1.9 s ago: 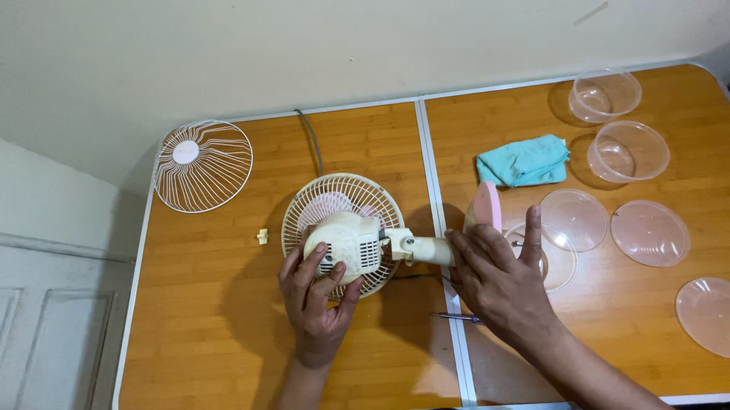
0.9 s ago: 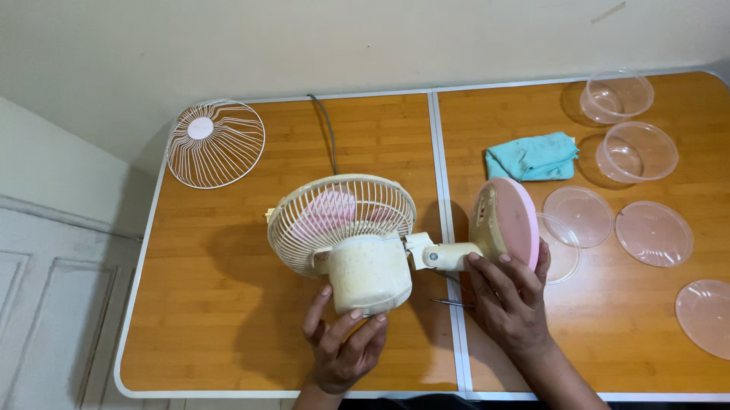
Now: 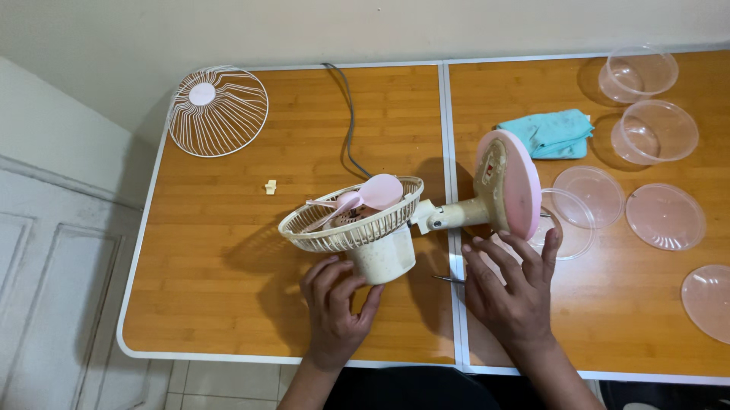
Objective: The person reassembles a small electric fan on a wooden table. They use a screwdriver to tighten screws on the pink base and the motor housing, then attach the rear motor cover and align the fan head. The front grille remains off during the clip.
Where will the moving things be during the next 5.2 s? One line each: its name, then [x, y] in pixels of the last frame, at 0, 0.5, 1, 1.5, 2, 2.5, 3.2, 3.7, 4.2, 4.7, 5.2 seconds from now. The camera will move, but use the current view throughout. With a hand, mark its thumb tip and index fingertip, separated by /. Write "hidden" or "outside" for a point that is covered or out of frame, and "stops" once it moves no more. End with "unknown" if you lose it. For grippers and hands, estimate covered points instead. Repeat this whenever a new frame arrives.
cream and pink desk fan: [390, 228] [388, 224] [388, 224] [390, 223] [390, 216] [388, 210] [395, 185] [392, 182] [391, 186] stops
left hand: [380, 287]/[360, 277] [371, 288]/[284, 234] [368, 284]/[277, 220] [362, 281]/[282, 215] [368, 275]/[282, 210] [368, 266]/[282, 201] [370, 219]/[277, 155] [343, 180]/[299, 163] [342, 184]/[310, 170] [354, 183]/[350, 174] [353, 189]/[350, 183]
right hand: [471, 266]/[466, 248] [429, 266]/[437, 206] [414, 264]/[407, 228] [415, 265]/[423, 199] [411, 263]/[423, 165] [408, 256]/[416, 163] [419, 201]/[412, 125] [391, 157]/[396, 148] [390, 155]/[395, 166] [388, 163]/[394, 146] [407, 204]/[392, 165]

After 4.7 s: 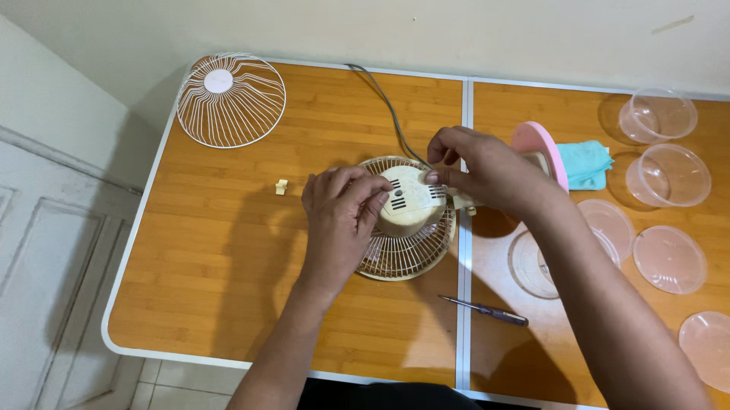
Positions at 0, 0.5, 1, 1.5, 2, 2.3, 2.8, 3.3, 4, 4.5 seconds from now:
purple-handled screwdriver: [486, 310] [486, 310] [486, 310] [486, 310] [486, 310] [486, 310] [486, 310] [522, 321] [638, 325] [689, 283]
left hand: [390, 197]/[386, 188] [385, 203]/[383, 197] [408, 230]/[383, 200] [407, 235]/[386, 187] [409, 240]/[377, 182] [409, 240]/[383, 181] [422, 246]/[395, 189] [499, 333]/[509, 307] [579, 322]/[596, 307] [569, 303]/[642, 253]
right hand: [426, 179]/[432, 162] [441, 225]/[433, 183] [435, 226]/[437, 186] [442, 222]/[441, 182] [442, 219]/[440, 180] [439, 229]/[443, 181] [450, 261]/[456, 226] [518, 346]/[522, 314] [625, 332]/[637, 318] [697, 291]/[698, 277]

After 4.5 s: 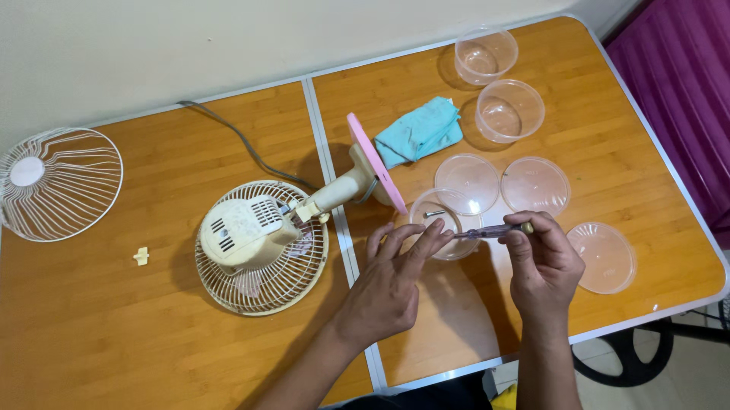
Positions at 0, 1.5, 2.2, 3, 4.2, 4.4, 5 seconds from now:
purple-handled screwdriver: [488, 231] [467, 224] [456, 244] [337, 294] [238, 300] [209, 304] [107, 255]
small metal screw: hidden hidden [401, 248] [323, 283] [289, 277] [286, 274] [241, 222]
left hand: [412, 280]/[437, 219] [418, 273]/[402, 207] [408, 261]/[402, 241] [313, 292]/[307, 280] [271, 294]/[267, 270] [265, 288]/[262, 266] [206, 236]/[197, 225]
right hand: [510, 233]/[511, 219] [494, 226]/[495, 216] [496, 249]/[499, 232] [398, 289]/[406, 265] [320, 282]/[327, 264] [299, 278]/[305, 263] [211, 242]/[231, 209]

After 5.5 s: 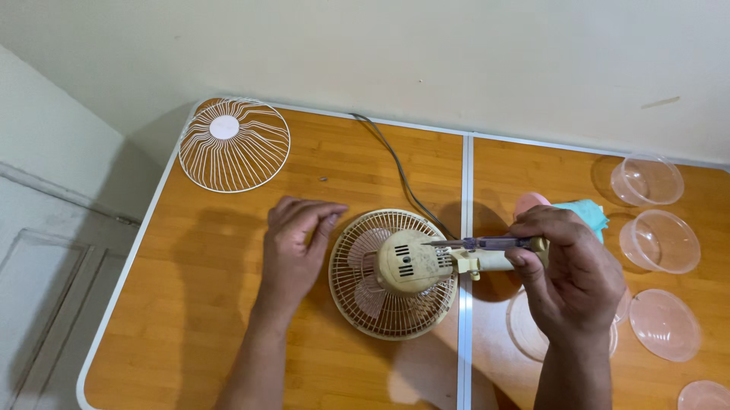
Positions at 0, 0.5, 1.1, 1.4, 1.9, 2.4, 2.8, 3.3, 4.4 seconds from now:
purple-handled screwdriver: [485, 243] [423, 213] [371, 171] [367, 163] [365, 161] [367, 157] [372, 161] [457, 183] [459, 243]
small metal screw: [323, 179] [323, 179] [323, 179] [323, 179] [318, 163] [315, 162] [319, 158] [383, 192] [406, 262]
left hand: [339, 216]/[343, 209] [310, 200]/[312, 188] [312, 195]/[304, 173] [315, 180]/[308, 164] [319, 169]/[316, 172] [328, 169]/[315, 157] [325, 161]/[324, 153] [379, 206]/[385, 186] [405, 276]/[402, 260]
right hand: [508, 245]/[524, 227] [451, 233]/[458, 215] [389, 176]/[393, 171] [381, 169]/[387, 164] [379, 165]/[386, 162] [383, 162]/[390, 158] [393, 167]/[398, 165] [487, 183]/[493, 164] [485, 246]/[495, 209]

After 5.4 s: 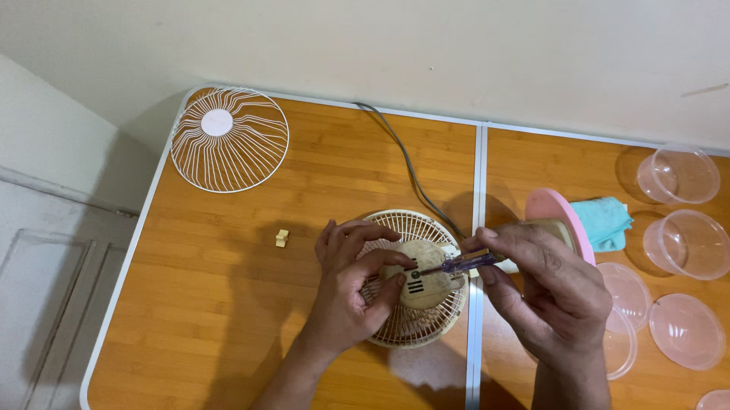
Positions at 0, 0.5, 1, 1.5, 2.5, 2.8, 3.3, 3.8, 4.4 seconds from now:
purple-handled screwdriver: [460, 264] [459, 266] [456, 267] [449, 270] [444, 269] [434, 268] [432, 266] [423, 263] [426, 274]
left hand: [400, 284]/[405, 267] [403, 283]/[409, 271] [405, 286]/[409, 274] [406, 282]/[413, 268] [424, 284]/[418, 267] [419, 276]/[419, 266] [420, 277]/[421, 265] [417, 276]/[419, 262] [418, 282]/[419, 266]
right hand: [480, 268]/[489, 230] [479, 270]/[486, 235] [471, 276]/[476, 235] [447, 283]/[465, 248] [436, 285]/[452, 246] [439, 281]/[441, 250] [439, 285]/[437, 248] [436, 294]/[448, 244] [410, 295]/[428, 262]

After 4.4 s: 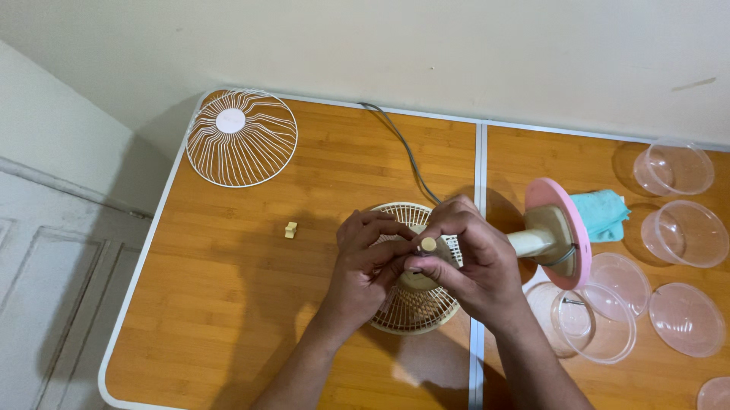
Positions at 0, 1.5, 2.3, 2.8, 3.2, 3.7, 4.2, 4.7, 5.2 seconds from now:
purple-handled screwdriver: [424, 248] [431, 244] [430, 245] [443, 238] [439, 238] [446, 235] [428, 237] [409, 236] [414, 245]
right hand: [409, 269]/[426, 237] [427, 263]/[429, 223] [410, 261]/[437, 233] [418, 257]/[445, 233] [429, 251]/[426, 226] [421, 249]/[438, 228] [424, 252]/[424, 215] [398, 252]/[418, 208] [413, 260]/[405, 221]

